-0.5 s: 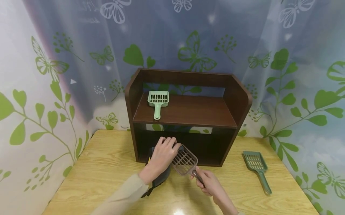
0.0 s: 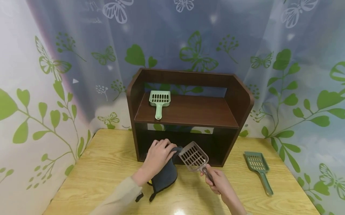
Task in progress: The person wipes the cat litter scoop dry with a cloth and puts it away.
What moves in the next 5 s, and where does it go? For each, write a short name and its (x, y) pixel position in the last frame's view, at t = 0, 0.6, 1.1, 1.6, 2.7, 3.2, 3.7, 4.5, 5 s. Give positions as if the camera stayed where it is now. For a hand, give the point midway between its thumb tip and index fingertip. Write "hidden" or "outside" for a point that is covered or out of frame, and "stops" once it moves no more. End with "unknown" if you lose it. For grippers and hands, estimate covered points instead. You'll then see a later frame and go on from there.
brown litter scoop: (197, 161) (192, 160) (185, 166) (192, 159) (185, 170) (181, 174) (184, 171) (189, 162) (188, 159)
dark blue cloth: (164, 173) (171, 173) (166, 175) (165, 174) (162, 168) (165, 154) (161, 168) (165, 164) (170, 159)
left hand: (176, 147) (175, 143) (177, 143) (173, 145) (184, 151) (193, 160) (184, 153) (172, 138) (169, 134)
right hand: (202, 167) (197, 167) (193, 173) (198, 166) (195, 170) (192, 173) (193, 170) (196, 168) (191, 166)

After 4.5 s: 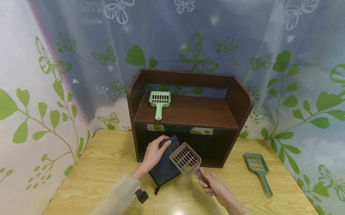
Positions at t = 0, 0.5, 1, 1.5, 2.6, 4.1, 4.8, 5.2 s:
brown litter scoop: (189, 163) (187, 160) (192, 153) (193, 152) (190, 160) (199, 113) (188, 100) (185, 102)
dark blue cloth: (164, 165) (170, 160) (179, 164) (181, 167) (172, 165) (169, 170) stops
left hand: (172, 139) (169, 135) (177, 141) (179, 144) (171, 138) (173, 144) stops
right hand: (196, 169) (191, 167) (192, 159) (193, 158) (194, 168) (204, 123) (188, 106) (183, 106)

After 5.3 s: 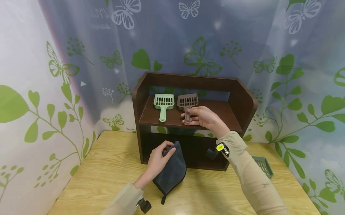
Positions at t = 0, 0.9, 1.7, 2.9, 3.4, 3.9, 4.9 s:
dark green litter scoop: (263, 168) (263, 168) (263, 168) (263, 168) (261, 171) (262, 171) (253, 170)
right hand: (185, 109) (189, 110) (207, 113) (264, 166) (262, 177) (256, 177) (252, 177)

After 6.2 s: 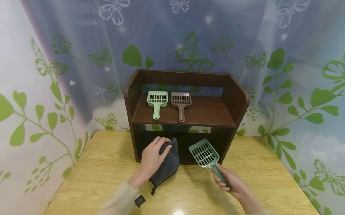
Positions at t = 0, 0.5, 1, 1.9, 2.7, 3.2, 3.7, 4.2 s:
dark green litter scoop: (208, 158) (188, 160) (188, 160) (186, 160) (188, 158) (187, 158) (190, 158) (190, 160)
dark blue cloth: (167, 164) (164, 163) (164, 147) (156, 153) (161, 169) (161, 148) (163, 150) (163, 150)
left hand: (172, 143) (176, 140) (187, 154) (178, 144) (177, 139) (185, 148) (190, 155) (182, 161)
right hand: (211, 164) (193, 164) (189, 163) (190, 163) (192, 163) (188, 161) (191, 161) (193, 164)

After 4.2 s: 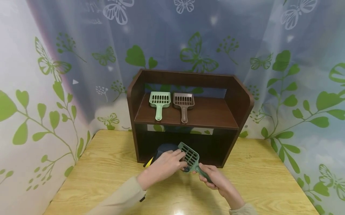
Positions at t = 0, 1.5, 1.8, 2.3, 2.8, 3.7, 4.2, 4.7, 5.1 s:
dark green litter scoop: (192, 161) (185, 164) (185, 164) (189, 159) (184, 171) (182, 172) (190, 173) (189, 164) (194, 155)
dark blue cloth: (164, 151) (166, 172) (166, 172) (166, 171) (163, 165) (162, 166) (163, 166) (166, 169) (174, 167)
left hand: (184, 162) (174, 139) (175, 139) (171, 140) (181, 145) (183, 150) (175, 147) (176, 141) (174, 140)
right hand: (195, 165) (193, 170) (194, 169) (196, 165) (193, 172) (194, 172) (202, 173) (197, 168) (198, 163)

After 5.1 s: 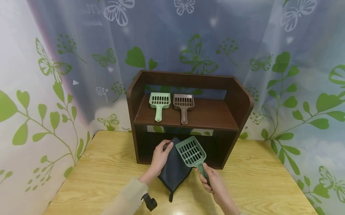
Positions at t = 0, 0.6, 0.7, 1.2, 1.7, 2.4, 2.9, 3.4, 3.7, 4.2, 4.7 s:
dark green litter scoop: (194, 156) (190, 157) (191, 155) (193, 154) (188, 161) (194, 167) (210, 152) (221, 114) (216, 105) (213, 106) (214, 108)
dark blue cloth: (174, 168) (177, 165) (179, 166) (182, 170) (175, 168) (170, 170) (170, 168) (164, 166) (156, 169) (134, 179) (128, 183)
left hand: (173, 141) (174, 143) (176, 145) (178, 147) (171, 141) (174, 142) (175, 144) (170, 145) (163, 147) (145, 155) (130, 158)
right hand: (197, 164) (189, 164) (190, 162) (192, 161) (190, 169) (201, 175) (215, 160) (225, 125) (217, 115) (212, 112) (213, 111)

